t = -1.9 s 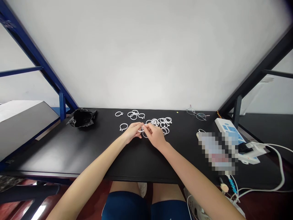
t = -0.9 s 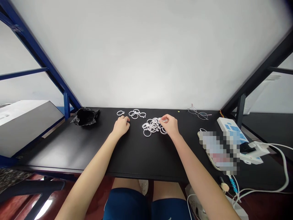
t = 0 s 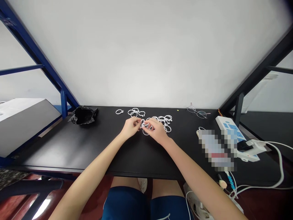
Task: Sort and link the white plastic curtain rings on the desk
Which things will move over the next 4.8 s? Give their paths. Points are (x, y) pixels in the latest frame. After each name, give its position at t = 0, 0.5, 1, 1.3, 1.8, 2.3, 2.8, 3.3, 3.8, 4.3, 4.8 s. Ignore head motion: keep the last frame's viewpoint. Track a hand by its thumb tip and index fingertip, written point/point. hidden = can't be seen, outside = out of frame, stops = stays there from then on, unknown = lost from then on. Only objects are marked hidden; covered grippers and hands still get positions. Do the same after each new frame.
white curtain ring: (142, 123) (144, 123) (143, 124) (143, 124) (144, 122) (162, 120) (164, 121) hidden hidden hidden hidden
white curtain ring: (119, 112) (119, 112) (119, 112) (119, 112) (119, 112) (119, 112) (120, 112) (144, 119) (145, 120) (144, 123) (145, 123)
left hand: (143, 123)/(142, 122) (145, 127)/(148, 119) (146, 128)/(147, 121) (146, 129)/(148, 122) (145, 128)/(145, 116) (133, 119)/(130, 112) (123, 114)/(122, 113) (150, 122)/(148, 119) (144, 115)/(147, 119) (143, 120)/(146, 127) (143, 121)/(146, 127)
right hand: (144, 127)/(143, 125) (146, 124)/(143, 125) (146, 124)/(144, 127) (146, 124)/(145, 128) (148, 123)/(145, 124) (159, 117)/(159, 118) (161, 116)/(159, 118) (148, 123)/(146, 118) (146, 123)/(143, 122) (145, 125)/(143, 127) (145, 125)/(143, 128)

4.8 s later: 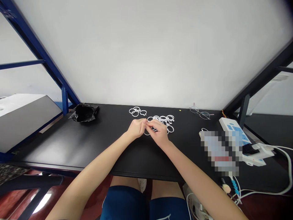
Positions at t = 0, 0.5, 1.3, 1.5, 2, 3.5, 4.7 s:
white curtain ring: (147, 123) (161, 114) stops
white curtain ring: (135, 114) (136, 115) (137, 116) (137, 115) (153, 120) (156, 119) hidden
white curtain ring: (137, 109) (137, 109) (137, 109) (137, 109) (137, 109) (137, 109) (142, 119)
left hand: (145, 120)/(148, 126) (143, 115)/(143, 111) (138, 119)/(137, 120) (139, 118)/(138, 120) (153, 122)/(152, 122) (145, 116)/(145, 112) (144, 120)/(143, 123)
right hand: (147, 125)/(145, 128) (164, 116)/(164, 116) (166, 116)/(165, 116) (166, 114)/(166, 115) (155, 116)/(154, 118) (154, 117)/(156, 118) (161, 116)/(159, 116)

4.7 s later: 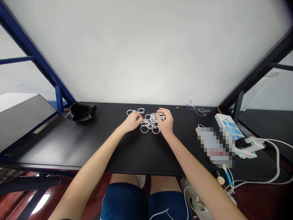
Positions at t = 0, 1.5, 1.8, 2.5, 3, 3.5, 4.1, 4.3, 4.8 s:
white curtain ring: (140, 117) (148, 119) (147, 119) (157, 118) (156, 118) hidden hidden hidden hidden
white curtain ring: (130, 112) (130, 112) (130, 112) (130, 113) (131, 114) (147, 118) (147, 118) (147, 118) (155, 119)
left hand: (142, 117)/(141, 121) (149, 123)/(152, 115) (149, 121)/(152, 115) (135, 111)/(135, 109) (136, 114)/(134, 116) (147, 119)/(145, 120) (147, 119)/(142, 118) (147, 119)/(142, 117) (139, 116)/(143, 112)
right hand: (158, 113)/(157, 113) (149, 118)/(148, 115) (149, 117)/(148, 115) (153, 116)/(153, 116) (152, 117)/(151, 117) (151, 114)/(151, 115) (151, 115)/(151, 116) (151, 114)/(151, 116) (150, 118)/(150, 118)

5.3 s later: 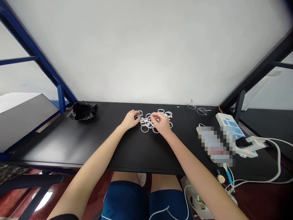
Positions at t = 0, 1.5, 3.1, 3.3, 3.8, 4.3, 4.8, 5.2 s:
white curtain ring: (139, 114) (145, 118) (136, 114) (136, 114) (135, 113) (132, 115) (136, 115) (135, 113)
left hand: (139, 116)/(140, 114) (149, 124)/(149, 117) (142, 115)/(137, 114) (142, 115)/(138, 114) (142, 114)/(138, 114) (137, 113)/(135, 114) (138, 116)/(137, 116) (137, 113)/(138, 116)

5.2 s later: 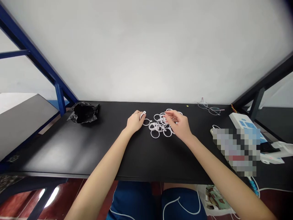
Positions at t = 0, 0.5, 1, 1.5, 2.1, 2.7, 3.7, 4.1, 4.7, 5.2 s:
white curtain ring: (142, 115) (155, 126) (167, 120) (169, 118) (166, 119) (161, 122) (162, 125) (163, 135) stops
white curtain ring: (146, 122) (146, 122) (146, 122) (151, 121) (154, 124) (157, 123) (157, 125) (160, 135) (158, 133) (157, 133)
left hand: (145, 115)/(145, 117) (162, 127)/(156, 129) (146, 123)/(148, 122) (150, 122)/(149, 124) (156, 128)/(155, 129) (160, 125)/(160, 127) (160, 130)/(162, 129) (162, 139)/(163, 142) (160, 138)/(163, 141) (162, 141)/(166, 147)
right hand: (165, 116)/(164, 114) (162, 126)/(161, 126) (168, 118)/(166, 122) (170, 115)/(167, 116) (168, 118)/(164, 119) (163, 126)/(161, 128) (163, 126)/(167, 125) (161, 135)/(157, 133) (160, 133)/(154, 123) (158, 133)/(150, 125)

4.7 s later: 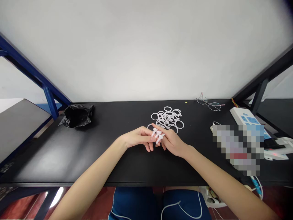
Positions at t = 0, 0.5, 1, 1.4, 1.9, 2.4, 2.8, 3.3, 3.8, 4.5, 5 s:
white curtain ring: (159, 137) (159, 139) (152, 163) (158, 146) (163, 152) (121, 110) (125, 114) stops
white curtain ring: (155, 134) (153, 136) (149, 161) (154, 146) (155, 154) (119, 110) (117, 114) (115, 119) stops
white curtain ring: (151, 126) (151, 126) (151, 126) (151, 126) (151, 126) (151, 126) (151, 126) (145, 128) (146, 123) (143, 119) (151, 123)
left hand: (157, 140)/(160, 144) (159, 145)/(164, 149) (144, 166)/(145, 175) (154, 141)/(148, 155) (150, 150)/(145, 167) (127, 111)/(126, 116) (132, 112)/(128, 107) (145, 130)/(145, 132) (150, 124)/(147, 127) (146, 118)/(148, 121) (156, 125)/(160, 126)
right hand: (158, 134)/(151, 124) (155, 135)/(147, 126) (158, 172)/(155, 168) (165, 139)/(164, 151) (165, 139)/(173, 162) (167, 118)/(163, 117) (167, 118)/(165, 118) (168, 116)/(166, 117) (157, 134)/(157, 136) (163, 119)/(162, 120) (159, 125)/(158, 127)

